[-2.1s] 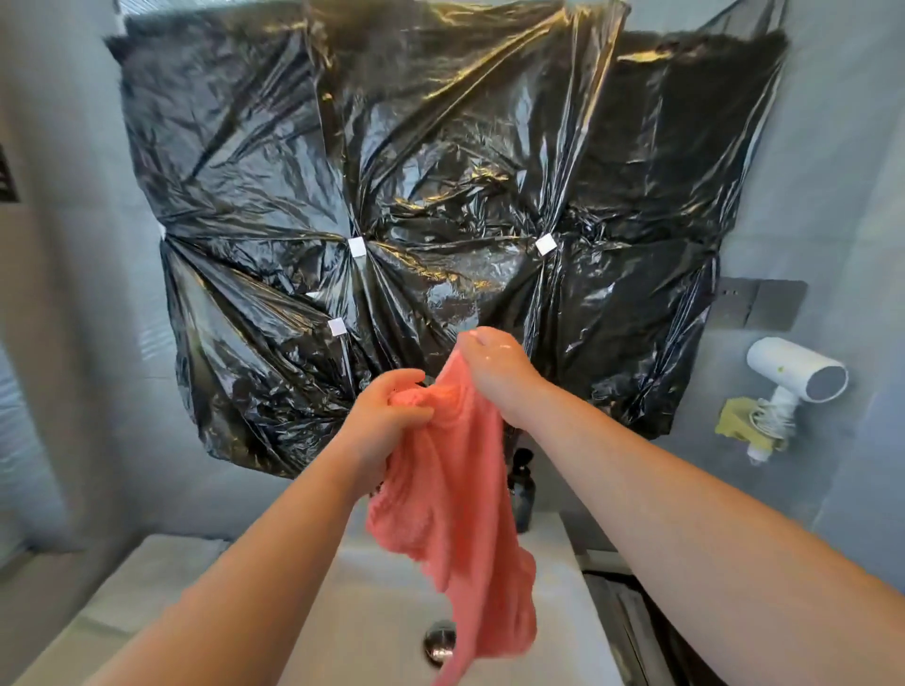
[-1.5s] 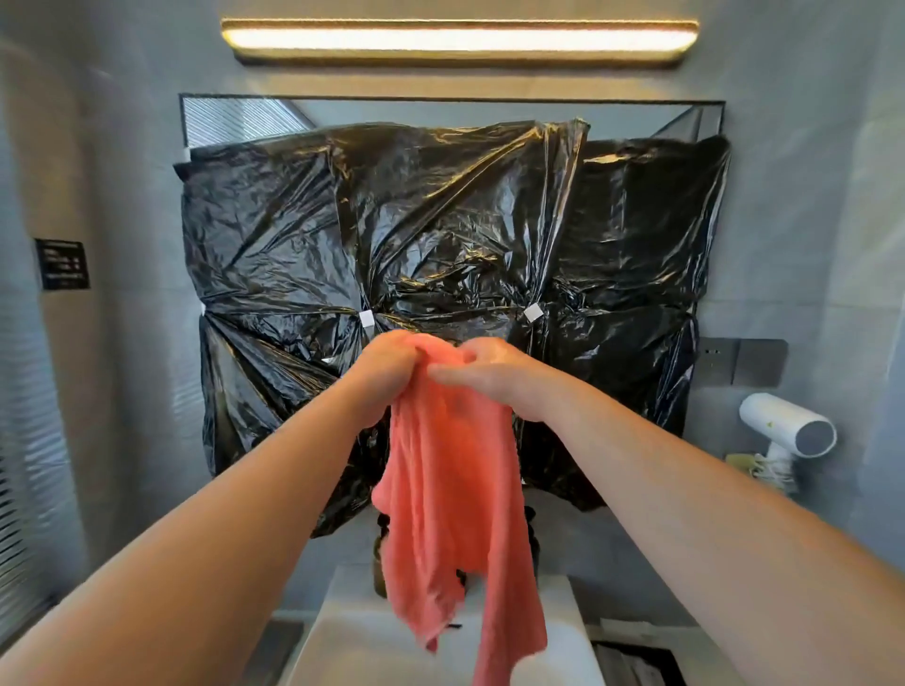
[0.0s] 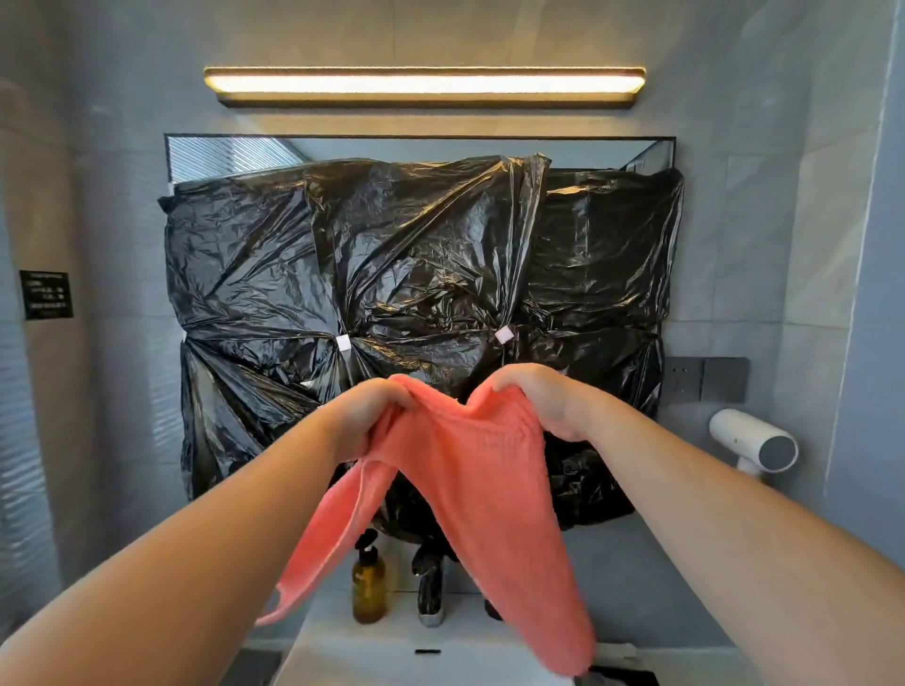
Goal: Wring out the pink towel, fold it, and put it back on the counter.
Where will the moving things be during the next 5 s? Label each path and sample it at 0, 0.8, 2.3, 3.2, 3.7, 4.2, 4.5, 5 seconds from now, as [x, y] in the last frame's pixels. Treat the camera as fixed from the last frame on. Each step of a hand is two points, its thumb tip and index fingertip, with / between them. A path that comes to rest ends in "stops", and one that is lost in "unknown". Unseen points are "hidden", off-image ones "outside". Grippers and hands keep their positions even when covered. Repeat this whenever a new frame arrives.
pink towel: [474, 495] [463, 505] [401, 484] [394, 480] [385, 457] [414, 463] [396, 488] [394, 479]
left hand: [420, 413]/[415, 418] [442, 338]/[459, 334] [390, 528]/[421, 494] [372, 512]/[382, 501] [364, 488]/[372, 496] [404, 506]/[399, 415] [392, 506]/[399, 495] [387, 493]/[404, 492]
right hand: [478, 394]/[474, 410] [444, 499]/[438, 481] [405, 423]/[402, 423] [414, 453]/[428, 453] [410, 430]/[431, 430] [436, 440]/[418, 455] [408, 447]/[397, 466] [399, 438]/[400, 452]

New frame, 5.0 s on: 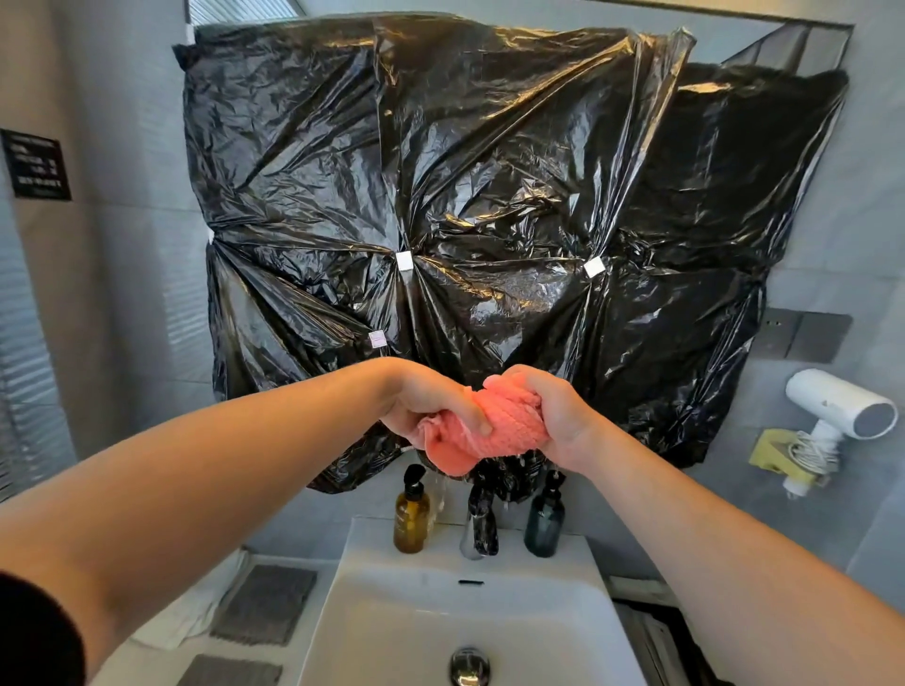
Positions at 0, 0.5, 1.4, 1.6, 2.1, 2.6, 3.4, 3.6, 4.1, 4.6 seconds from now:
pink towel: [488, 424] [494, 398] [484, 407] [485, 407] [479, 417] [480, 412] [497, 402] [515, 415] [575, 488] [570, 472]
left hand: [489, 442]/[483, 436] [468, 408]/[467, 384] [477, 423]/[476, 431] [472, 421]/[475, 428] [477, 434]/[471, 435] [463, 433]/[461, 434] [480, 424]/[482, 413] [495, 453]/[478, 433] [568, 418]/[559, 389] [564, 351]/[589, 340]
right hand: [496, 379]/[503, 395] [532, 360]/[488, 391] [494, 363]/[496, 379] [493, 362]/[497, 377] [489, 373]/[499, 388] [491, 374]/[503, 380] [539, 388]/[505, 376] [546, 361]/[534, 367] [578, 331]/[572, 311] [616, 293]/[600, 294]

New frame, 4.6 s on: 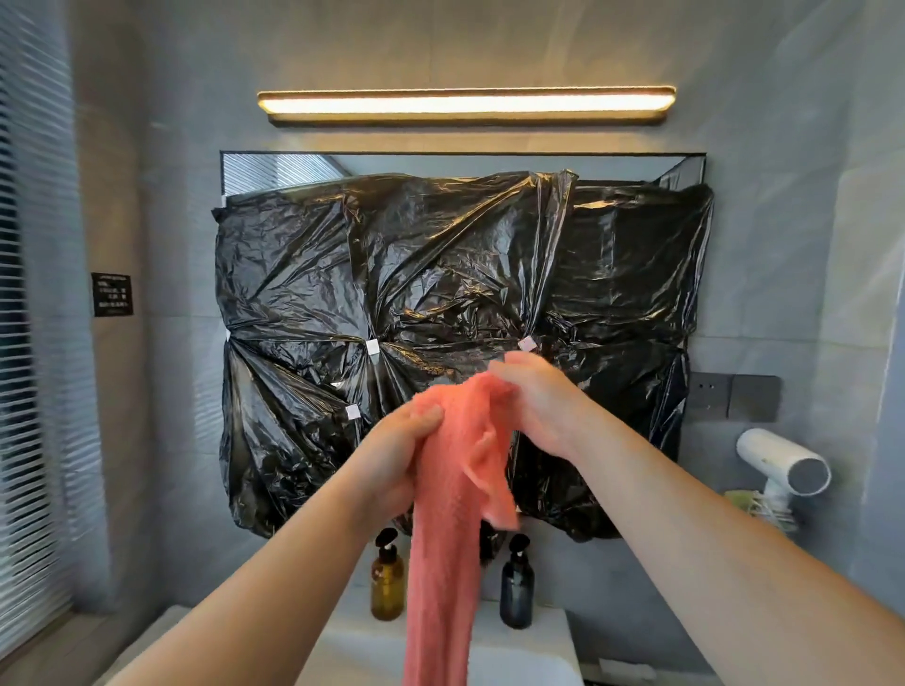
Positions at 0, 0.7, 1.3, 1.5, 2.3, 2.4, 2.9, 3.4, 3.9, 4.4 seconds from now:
pink towel: [452, 509] [430, 490] [444, 484] [421, 481] [412, 474] [404, 486] [407, 498] [410, 499] [400, 496] [399, 486]
left hand: [442, 412]/[464, 403] [435, 357]/[432, 331] [424, 436]/[433, 455] [394, 401]/[393, 389] [350, 362]/[360, 355] [355, 392]/[373, 371] [341, 385]/[340, 381] [334, 384]/[353, 369] [309, 378]/[320, 388] [311, 367]/[314, 378]
right hand: [484, 367]/[487, 368] [448, 422]/[433, 432] [466, 359]/[449, 353] [452, 374]/[440, 369] [476, 382]/[466, 378] [479, 384]/[474, 377] [497, 392]/[497, 388] [505, 392]/[516, 391] [496, 410]/[519, 422] [498, 388]/[508, 417]

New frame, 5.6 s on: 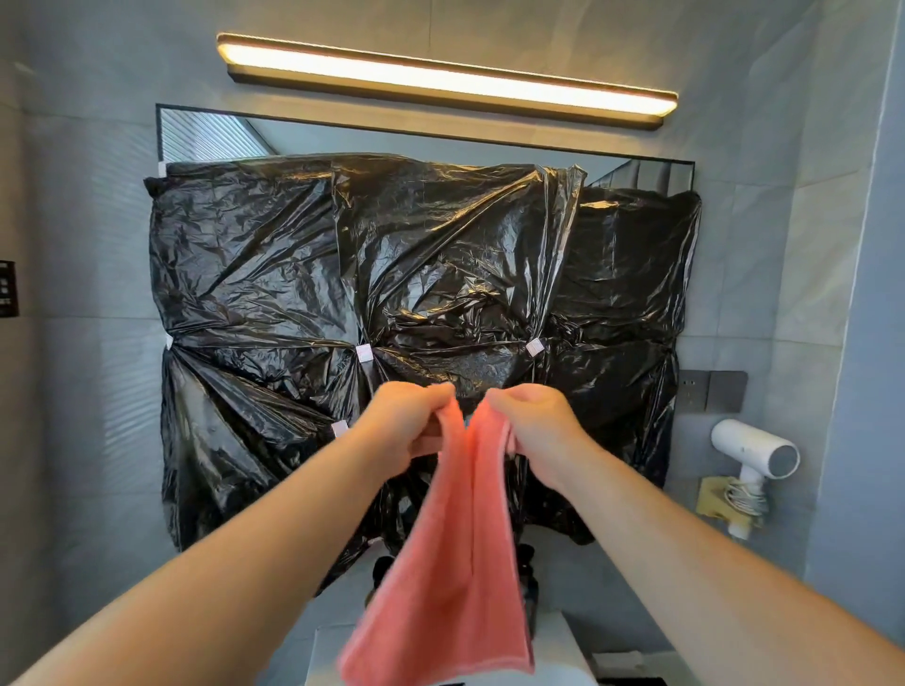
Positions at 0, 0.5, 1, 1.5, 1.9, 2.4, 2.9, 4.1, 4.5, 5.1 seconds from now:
pink towel: [452, 559] [471, 528] [454, 540] [488, 548] [463, 546] [462, 529] [472, 543] [468, 527] [424, 519] [457, 526]
left hand: [454, 392]/[456, 407] [454, 446]/[439, 435] [443, 411]/[434, 424] [492, 528]/[471, 475] [460, 518]/[435, 513] [416, 455]/[385, 453] [390, 470]/[390, 463] [409, 433]/[381, 443] [426, 385]/[420, 366] [414, 419]/[408, 448]
right hand: [485, 395]/[483, 414] [482, 422]/[465, 414] [480, 406]/[472, 404] [481, 416]/[465, 394] [493, 413]/[473, 394] [515, 415]/[491, 391] [506, 425]/[480, 403] [508, 414]/[494, 385] [518, 400]/[487, 409] [459, 443]/[445, 432]

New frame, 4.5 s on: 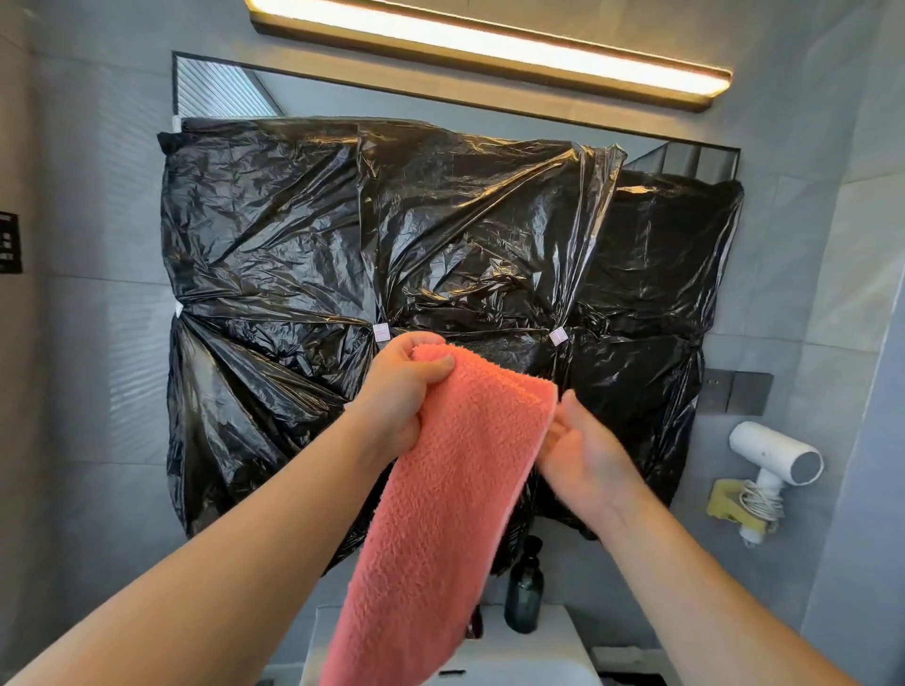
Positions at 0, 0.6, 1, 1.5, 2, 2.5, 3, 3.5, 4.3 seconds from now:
pink towel: [445, 509] [477, 519] [466, 510] [472, 478] [487, 466] [439, 481] [338, 593] outside outside
left hand: [453, 369]/[448, 349] [435, 404]/[426, 434] [436, 428]/[460, 432] [429, 389]/[430, 402] [444, 391]/[452, 380] [389, 370]/[388, 372] [257, 471]/[287, 495] outside outside
right hand: [549, 391]/[515, 398] [486, 433]/[470, 420] [493, 423]/[479, 402] [515, 394]/[517, 404] [545, 407]/[524, 376] [508, 365]/[487, 398] [413, 518]/[393, 494] outside/[264, 612] outside

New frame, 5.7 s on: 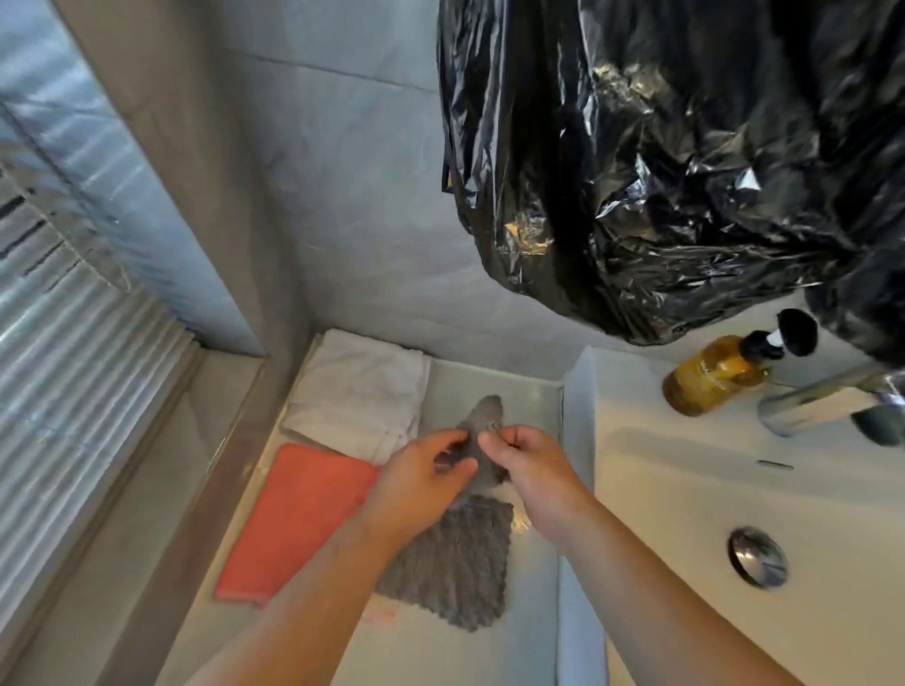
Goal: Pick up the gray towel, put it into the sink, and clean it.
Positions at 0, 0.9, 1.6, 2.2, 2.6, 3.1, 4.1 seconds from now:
gray towel: [478, 441] outside outside outside outside outside [783, 586]
left hand: [473, 461]/[472, 435] outside outside outside outside outside [692, 478]/[661, 458]
right hand: [477, 437]/[489, 455] outside outside outside outside outside outside/[893, 501]

